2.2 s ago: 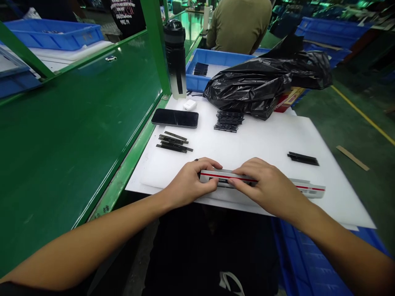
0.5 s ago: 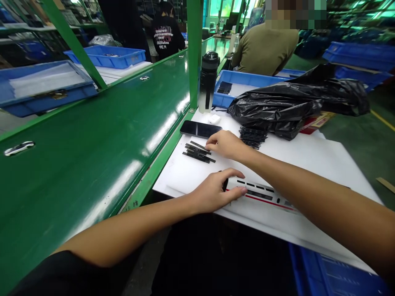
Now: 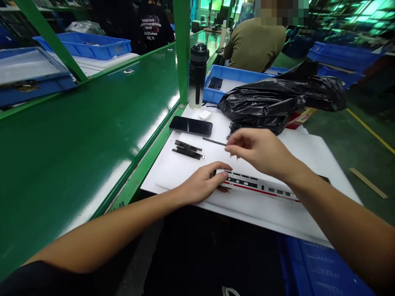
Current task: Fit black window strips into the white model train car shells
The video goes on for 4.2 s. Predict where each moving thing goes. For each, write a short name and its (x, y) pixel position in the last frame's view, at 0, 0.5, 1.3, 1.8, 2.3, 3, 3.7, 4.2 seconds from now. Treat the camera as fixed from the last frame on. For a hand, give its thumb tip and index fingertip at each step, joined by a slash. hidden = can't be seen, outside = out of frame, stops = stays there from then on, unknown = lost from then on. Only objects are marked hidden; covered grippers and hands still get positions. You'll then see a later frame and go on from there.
white model train car shell: (268, 187) (273, 190) (275, 195) (277, 197) (278, 199) (279, 201) (275, 190) (276, 191)
black window strip: (215, 141) (238, 181) (242, 192) (241, 194) (236, 195) hidden hidden hidden
black window strip: hidden hidden hidden hidden hidden hidden (315, 174) (262, 176)
left hand: (229, 172)/(234, 171) (229, 172)/(234, 172) (233, 189)/(237, 179) (222, 190)/(239, 181) (224, 194)/(242, 185) (232, 200)/(242, 180) (232, 180)/(230, 172) (228, 173)/(233, 173)
right hand: (227, 149)/(228, 149) (255, 187)/(249, 183) (252, 193)/(248, 181) (261, 197)/(253, 183) (243, 194)/(241, 182) (256, 202)/(252, 188) (324, 171)/(319, 173) (279, 177)/(277, 178)

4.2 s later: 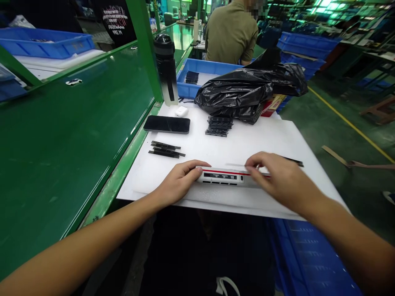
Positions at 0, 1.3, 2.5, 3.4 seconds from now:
white model train car shell: (250, 178) (250, 180) (253, 187) (253, 190)
black window strip: (238, 166) (215, 178) (218, 182) (219, 178)
left hand: (205, 168)/(211, 167) (210, 176)/(210, 173) (208, 178)/(215, 171) (207, 170)/(213, 169)
right hand: (252, 165)/(250, 166) (224, 176)/(225, 172) (228, 184)/(229, 182) (235, 195)/(232, 183)

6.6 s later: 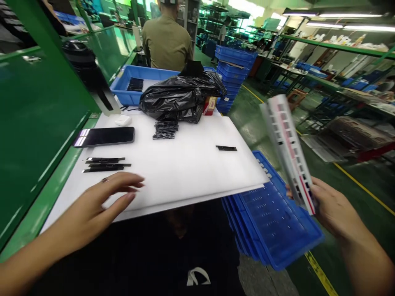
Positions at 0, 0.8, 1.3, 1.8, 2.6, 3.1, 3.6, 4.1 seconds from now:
white model train car shell: (290, 155) (179, 178) (175, 174) (179, 174) (177, 173) (179, 173) (179, 174) (174, 170)
black slotted window frame: hidden hidden hidden hidden (175, 134) (175, 134) (176, 138) (145, 161)
right hand: (303, 185)/(292, 180) (156, 142)/(156, 144) (164, 135)/(166, 138) (171, 133)/(173, 137) (175, 135)/(177, 136) (175, 137)/(177, 139) (176, 137)/(177, 138) (152, 158)/(157, 162)

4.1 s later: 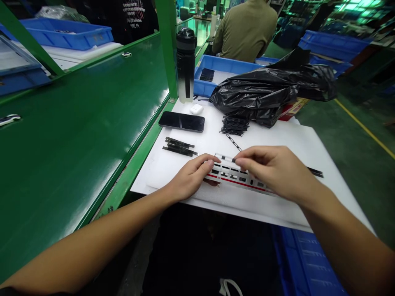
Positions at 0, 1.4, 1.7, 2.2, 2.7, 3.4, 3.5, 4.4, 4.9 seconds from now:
white model train car shell: (259, 179) (262, 185) (265, 189) (265, 188) (258, 180) (258, 185) (257, 182) (261, 184) (261, 186)
black slotted window frame: (225, 158) (226, 181) (228, 187) (231, 186) hidden hidden hidden hidden hidden
black slotted window frame: (235, 143) (235, 143) (235, 143) (235, 143) (235, 143) (230, 145) (232, 163) (225, 180) (224, 182)
left hand: (216, 161)/(222, 165) (220, 178)/(219, 169) (222, 183)/(224, 170) (215, 184)/(227, 171) (218, 162)/(221, 163) (214, 162)/(224, 169) (214, 161)/(224, 168) (219, 179)/(220, 175) (223, 181)/(225, 178)
right hand: (237, 158)/(236, 162) (233, 182)/(230, 171) (239, 187)/(236, 173) (245, 188)/(241, 174) (237, 183)/(240, 164) (244, 148)/(241, 151) (244, 161)/(244, 164) (234, 181)/(240, 179) (229, 180)/(244, 185)

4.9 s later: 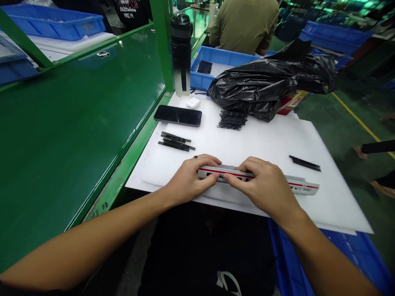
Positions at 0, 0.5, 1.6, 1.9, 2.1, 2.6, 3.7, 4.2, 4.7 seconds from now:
white model train car shell: (258, 180) (257, 177) (259, 177) (256, 176) (254, 174) (258, 170) (260, 178) stops
black slotted window frame: hidden hidden hidden (233, 176) (232, 173) (223, 168) hidden hidden hidden
black window strip: hidden hidden hidden hidden (183, 142) (222, 158) (227, 180) (230, 182) (222, 181)
left hand: (220, 175)/(221, 172) (218, 165)/(218, 163) (221, 179)/(220, 163) (221, 176)/(220, 161) (220, 174)/(218, 161) (212, 158)/(219, 158) (220, 178)/(220, 165) (221, 181)/(220, 168) (217, 181)/(222, 167)
right hand: (226, 174)/(241, 180) (241, 184)/(237, 174) (247, 176)/(237, 164) (193, 138)/(193, 136) (187, 141)/(188, 141) (238, 162)/(235, 160) (241, 179)/(238, 166) (243, 182)/(237, 169) (234, 179)/(240, 169)

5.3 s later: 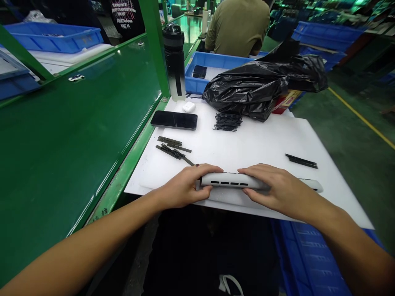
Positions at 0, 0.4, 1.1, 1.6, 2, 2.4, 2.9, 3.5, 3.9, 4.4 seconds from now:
white model train car shell: (260, 183) (261, 183) (252, 171) (256, 179) (256, 179) (256, 181) (254, 180) (256, 183) (259, 186) (259, 185)
black window strip: hidden hidden (302, 162) (303, 161) (318, 149) (224, 175) (222, 177) (225, 184) stops
left hand: (210, 187)/(225, 173) (215, 185)/(221, 168) (211, 174)/(214, 160) (208, 177)/(215, 164) (208, 177)/(216, 164) (207, 169)/(216, 166) (210, 176)/(215, 173) (216, 181)/(217, 183) (219, 184)/(218, 185) (220, 184)/(220, 182)
right hand: (245, 190)/(237, 172) (245, 186)/(240, 174) (317, 159)/(312, 162) (316, 165)/(311, 164) (323, 157)/(319, 156) (240, 175)/(243, 176) (236, 178)/(238, 173) (242, 184)/(247, 188) (231, 188)/(249, 189) (240, 185)/(243, 188)

